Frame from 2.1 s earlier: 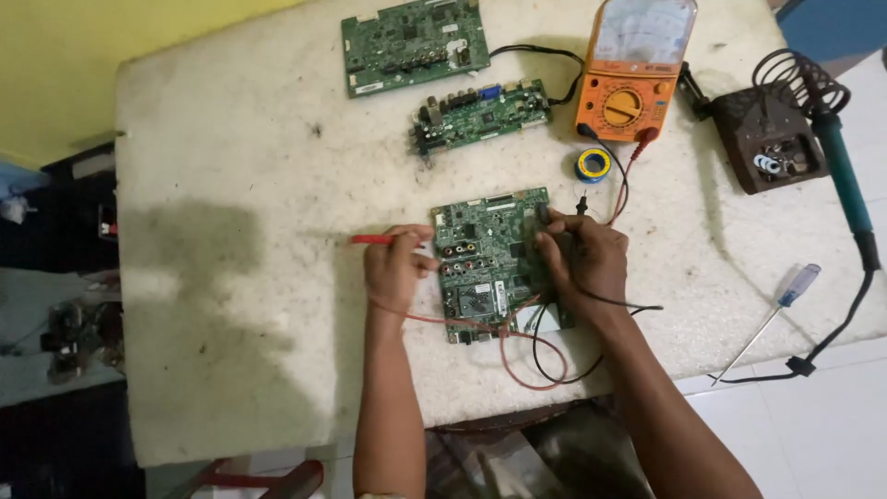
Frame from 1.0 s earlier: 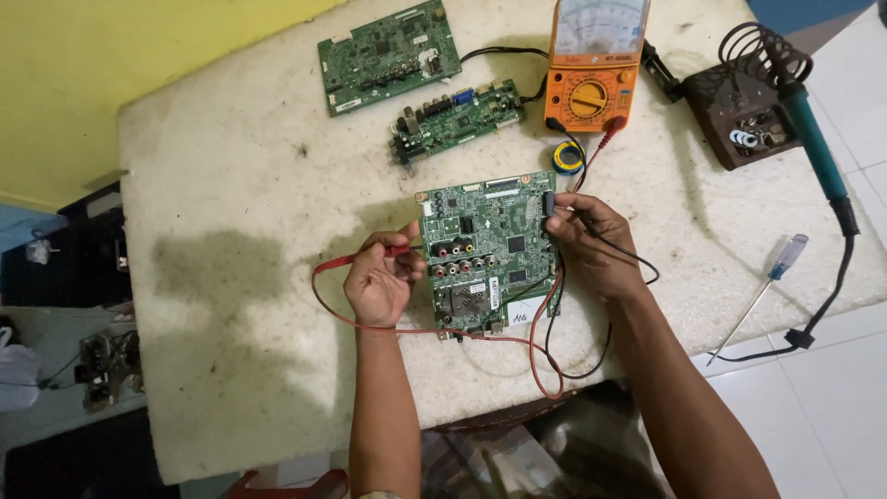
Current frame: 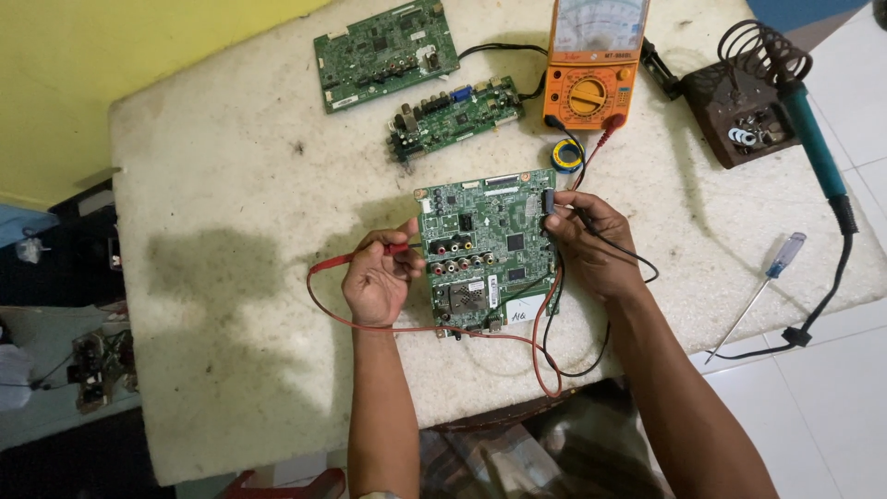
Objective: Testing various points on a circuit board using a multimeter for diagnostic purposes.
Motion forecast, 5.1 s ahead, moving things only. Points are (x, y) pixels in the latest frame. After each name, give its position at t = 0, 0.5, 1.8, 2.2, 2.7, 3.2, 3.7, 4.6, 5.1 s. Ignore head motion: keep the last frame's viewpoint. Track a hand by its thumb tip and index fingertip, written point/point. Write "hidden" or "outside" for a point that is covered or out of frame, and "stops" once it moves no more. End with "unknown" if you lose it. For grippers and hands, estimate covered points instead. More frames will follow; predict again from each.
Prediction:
green circuit board with white label: (488, 252) (491, 249) (456, 252) stops
red multimeter probe: (367, 254) (367, 252) (408, 379) (358, 300) (368, 273) (378, 268) stops
black multimeter probe: (583, 219) (579, 220) (559, 277) (620, 239) (610, 283) (625, 325) (623, 327) (617, 326) (607, 323)
left hand: (375, 247)/(402, 237) (379, 243)/(404, 233) (435, 337)/(440, 326) (378, 261)/(377, 241) (396, 247)/(388, 231) (406, 248)/(399, 237) (407, 247)/(399, 237) (404, 243)/(397, 234) (407, 248)/(409, 239)
right hand: (547, 219)/(556, 199) (546, 217)/(546, 203) (515, 299)/(542, 252) (607, 248)/(606, 214) (592, 277)/(593, 265) (606, 320)/(616, 314) (603, 317)/(613, 312) (599, 318)/(609, 314) (595, 317)/(600, 311)

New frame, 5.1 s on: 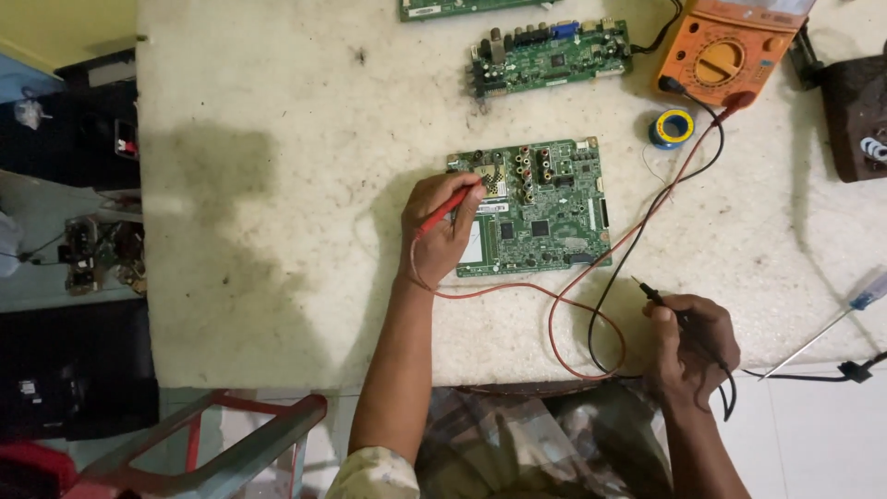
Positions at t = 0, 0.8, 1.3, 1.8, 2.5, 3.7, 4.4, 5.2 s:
red multimeter probe: (445, 209) (456, 219) (459, 216) (501, 320) (560, 382) hidden (673, 280) (669, 278)
black multimeter probe: (676, 316) (621, 282) (624, 280) (635, 272) (607, 402) (428, 288) (462, 229) (469, 203)
left hand: (481, 191)/(481, 181) (487, 202)/(487, 183) (485, 210)/(477, 183) (537, 299)/(545, 280) (590, 372)/(590, 342) (435, 301)/(424, 244) (480, 213)/(486, 198) (487, 190)/(490, 171)
right hand: (665, 307)/(670, 301) (600, 262)/(606, 251) (606, 266)/(613, 254) (617, 264)/(617, 251) (571, 409)/(562, 360) outside/(872, 440) (671, 288)/(655, 272) (668, 284)/(654, 268)

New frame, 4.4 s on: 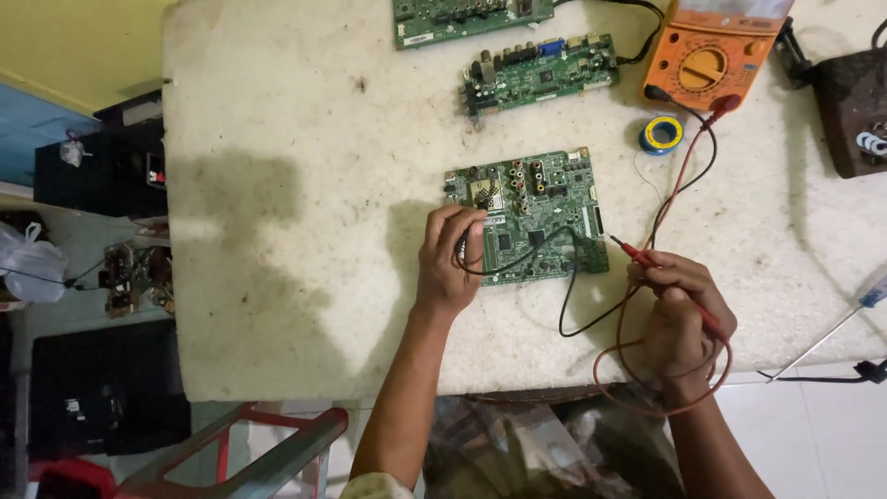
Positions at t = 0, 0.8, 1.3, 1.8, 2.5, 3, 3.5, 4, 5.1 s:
red multimeter probe: (672, 287) (668, 285) (635, 272) (638, 272) (630, 272) (625, 275) stops
black multimeter probe: (462, 245) (469, 220) (469, 211) (476, 180) (477, 177) stops
left hand: (477, 229)/(484, 214) (486, 206)/(487, 188) (487, 200)/(484, 187) (494, 184)/(494, 177) (495, 185)/(494, 172) stops
right hand: (671, 295)/(654, 279) (667, 291)/(652, 275) (616, 262)/(633, 260) (619, 260)/(634, 261) (611, 258)/(625, 258) (605, 261)/(618, 262) (603, 262)/(611, 263) (605, 261)/(613, 260) (602, 254)/(611, 250)

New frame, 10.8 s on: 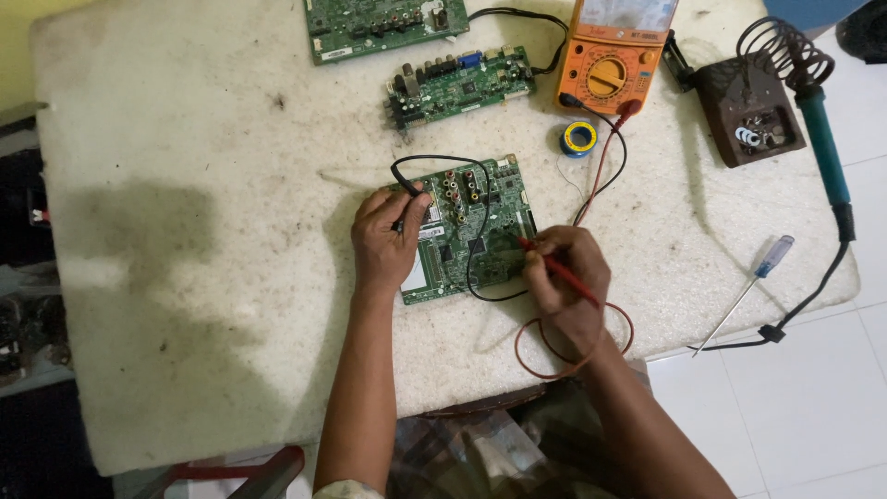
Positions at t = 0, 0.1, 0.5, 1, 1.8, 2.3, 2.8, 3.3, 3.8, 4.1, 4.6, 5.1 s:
red multimeter probe: (560, 270) (579, 250) (559, 174) (559, 175) (559, 174) (558, 173) (558, 174) (558, 174) (597, 248) (551, 274) (539, 277) (538, 277)
right hand: (526, 253)/(538, 253) (540, 241)/(559, 238) (537, 196)/(538, 169) (533, 198)/(538, 170) (532, 198)/(535, 170) (533, 200)/(535, 171) (533, 199)/(536, 170) (534, 199)/(537, 169) (571, 236)/(589, 235) (527, 264)/(526, 247) (522, 275)/(517, 257) (523, 275)/(519, 257)

